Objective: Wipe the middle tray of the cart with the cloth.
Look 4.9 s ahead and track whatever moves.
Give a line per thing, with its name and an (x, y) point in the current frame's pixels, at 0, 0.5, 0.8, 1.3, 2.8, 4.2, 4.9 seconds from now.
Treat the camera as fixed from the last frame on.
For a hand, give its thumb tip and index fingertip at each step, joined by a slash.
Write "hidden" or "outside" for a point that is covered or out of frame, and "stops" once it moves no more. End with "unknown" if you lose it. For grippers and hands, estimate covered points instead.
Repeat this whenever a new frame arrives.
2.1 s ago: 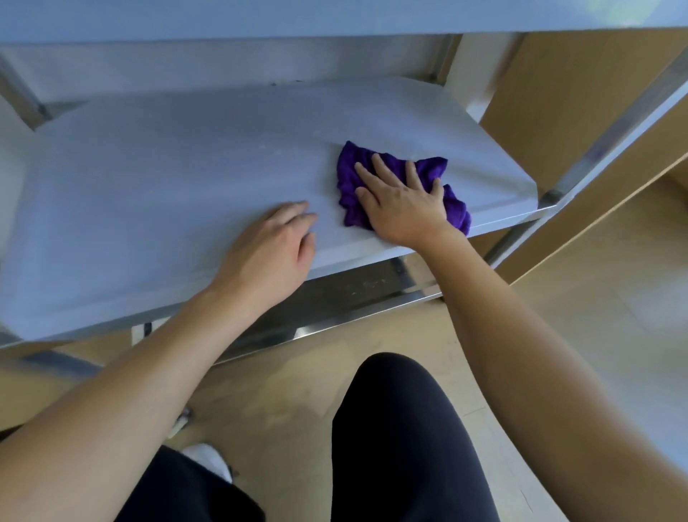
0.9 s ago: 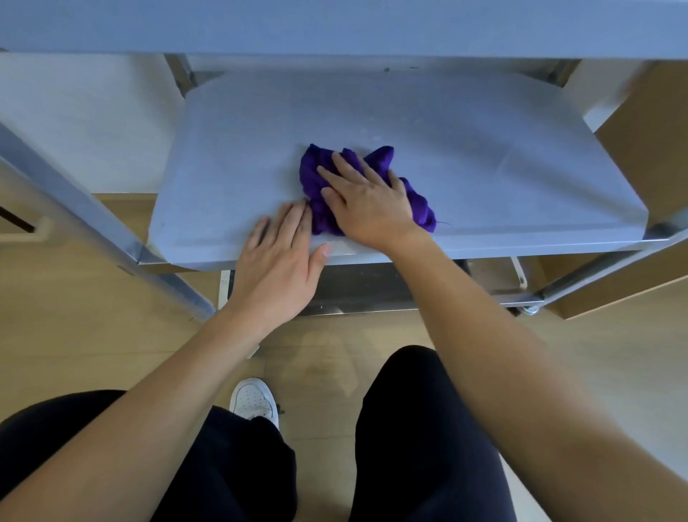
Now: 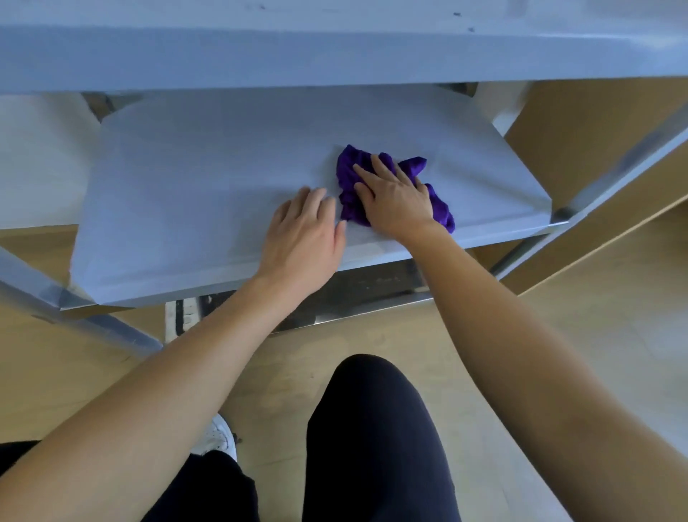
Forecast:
purple cloth: (389, 190) (469, 177) (424, 175) (417, 161) (387, 149) (440, 207) (466, 143)
left hand: (337, 222)/(322, 213) (365, 222)/(367, 213) (360, 222)/(368, 210) (362, 223)/(371, 211) (370, 223)/(377, 207) (377, 218)/(372, 210) (382, 218)/(381, 212)
right hand: (359, 183)/(357, 163) (438, 160)/(441, 143) (397, 168)/(394, 150) (382, 155)/(381, 135) (360, 145)/(356, 126) (409, 202)/(405, 177) (445, 135)/(444, 119)

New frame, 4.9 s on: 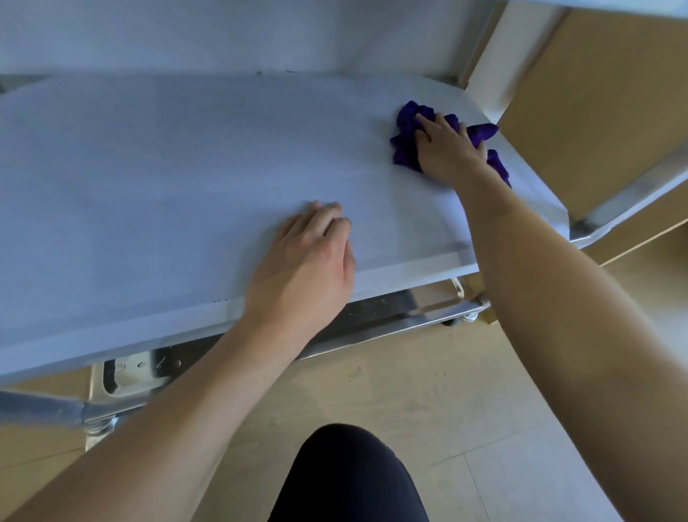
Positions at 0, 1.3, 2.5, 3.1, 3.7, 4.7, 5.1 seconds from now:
purple cloth: (446, 144) (414, 110) (415, 222) (294, 214) (223, 166) (307, 118) (195, 115)
left hand: (339, 242)/(340, 233) (343, 242)/(345, 227) (315, 253)/(314, 244) (209, 276)/(189, 244) (203, 276)/(166, 246) (205, 275)/(172, 252) (205, 274)/(180, 254)
right hand: (422, 134)/(420, 115) (394, 106)/(389, 106) (375, 222)/(363, 189) (233, 213)/(230, 177) (166, 164)/(157, 140) (270, 104)/(267, 92) (143, 111)/(141, 97)

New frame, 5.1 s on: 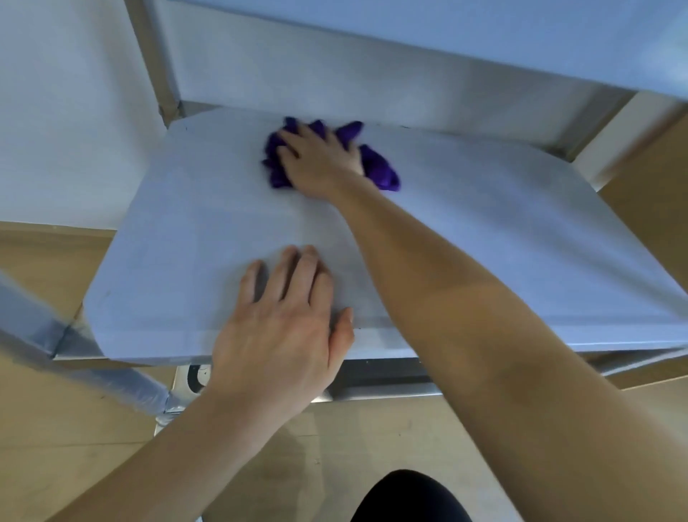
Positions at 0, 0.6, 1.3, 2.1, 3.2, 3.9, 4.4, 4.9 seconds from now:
purple cloth: (325, 156) (474, 169) (321, 161) (235, 156) (350, 208) (409, 230) (430, 233) (345, 260)
left hand: (340, 307)/(308, 281) (343, 308)/(310, 282) (344, 312)/(317, 271) (340, 310)/(315, 273) (269, 338)/(234, 290) (253, 331)/(207, 294) (284, 305)/(259, 287) (227, 357)/(226, 348)
right hand: (287, 148)/(283, 135) (446, 150)/(449, 138) (286, 154)/(277, 138) (209, 158)/(192, 141) (309, 203)/(296, 179) (370, 226)/(364, 197) (379, 236)/(403, 197) (313, 266)/(326, 229)

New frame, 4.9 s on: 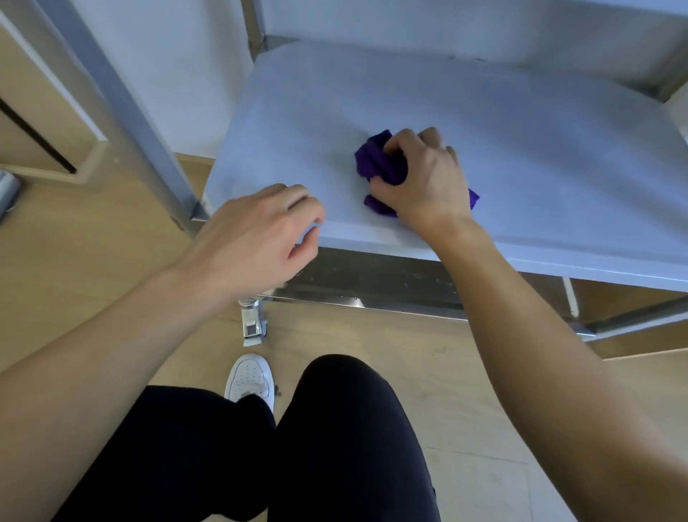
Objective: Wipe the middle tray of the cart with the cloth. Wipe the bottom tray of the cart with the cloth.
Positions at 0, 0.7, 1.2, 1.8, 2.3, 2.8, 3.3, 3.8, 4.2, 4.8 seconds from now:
purple cloth: (403, 175) (311, 257) (310, 253) (321, 253) (344, 254) (280, 261) (331, 238) (295, 248) (360, 252) (365, 258)
left hand: (313, 225)/(310, 223) (258, 298)/(256, 294) (265, 300)/(263, 300) (259, 318)/(271, 290) (263, 319)/(274, 286) (253, 328)/(265, 294) (257, 307)/(259, 306) (259, 306)/(262, 303) (253, 308)/(266, 291) (250, 329)/(265, 293)
right hand: (376, 177)/(390, 149) (301, 277)/(301, 249) (293, 249)/(307, 230) (302, 247)/(304, 230) (330, 248)/(337, 233) (266, 264)/(260, 250) (321, 235)/(319, 221) (275, 247)/(282, 229) (347, 248)/(355, 233) (356, 255)/(362, 241)

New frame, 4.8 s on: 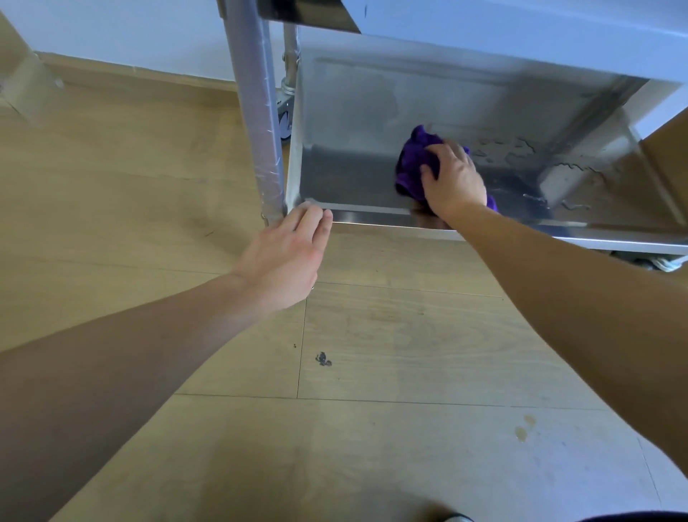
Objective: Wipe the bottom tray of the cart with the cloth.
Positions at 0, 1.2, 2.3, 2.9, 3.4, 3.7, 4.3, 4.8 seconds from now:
purple cloth: (433, 172) (532, 188) (349, 148) (354, 130) (348, 108) (326, 116) (494, 178) (604, 213)
left hand: (295, 269)/(312, 217) (433, 250)/(439, 223) (332, 234)/(344, 205) (349, 196)/(330, 181) (346, 195)/(329, 176) (346, 193)/(329, 172) (441, 225)/(436, 201) (482, 248)/(479, 212)
right hand: (425, 166)/(427, 150) (526, 182)/(528, 167) (333, 148)/(331, 130) (334, 123)/(338, 108) (333, 97)/(329, 80) (320, 109)/(308, 93) (505, 172)/(489, 158) (591, 200)/(591, 185)

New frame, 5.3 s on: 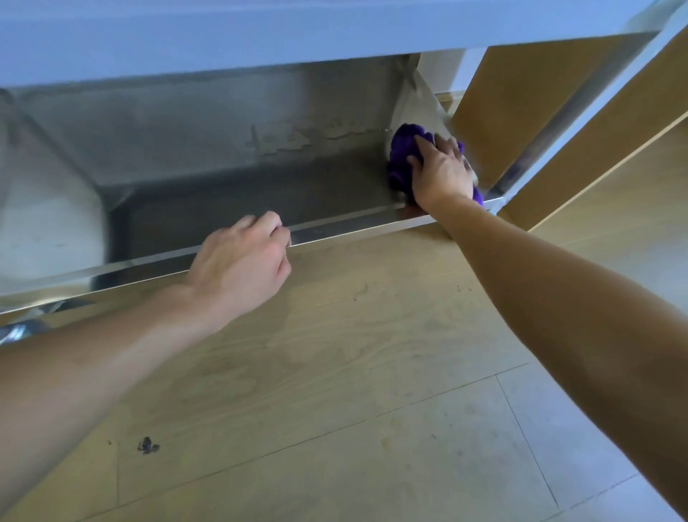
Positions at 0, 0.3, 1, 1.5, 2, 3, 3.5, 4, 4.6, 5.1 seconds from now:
purple cloth: (425, 165) (346, 186) (304, 164) (384, 153) (363, 148) (406, 155) (429, 155) (332, 160) (293, 167) (344, 156)
left hand: (274, 253)/(274, 251) (269, 264)/(283, 232) (256, 259)/(277, 231) (228, 232)/(246, 212) (229, 231)/(248, 214) (296, 221)/(313, 208) (297, 222)/(312, 209) (296, 220)/(311, 207) (215, 227)/(227, 223) (144, 240)/(158, 233)
right hand: (414, 157)/(417, 141) (316, 186)/(317, 160) (275, 161)/(280, 138) (366, 141)/(379, 125) (349, 141)/(351, 124) (389, 147)/(392, 130) (423, 149)/(423, 133) (321, 158)/(315, 138) (274, 160)/(276, 139) (333, 149)/(341, 133)

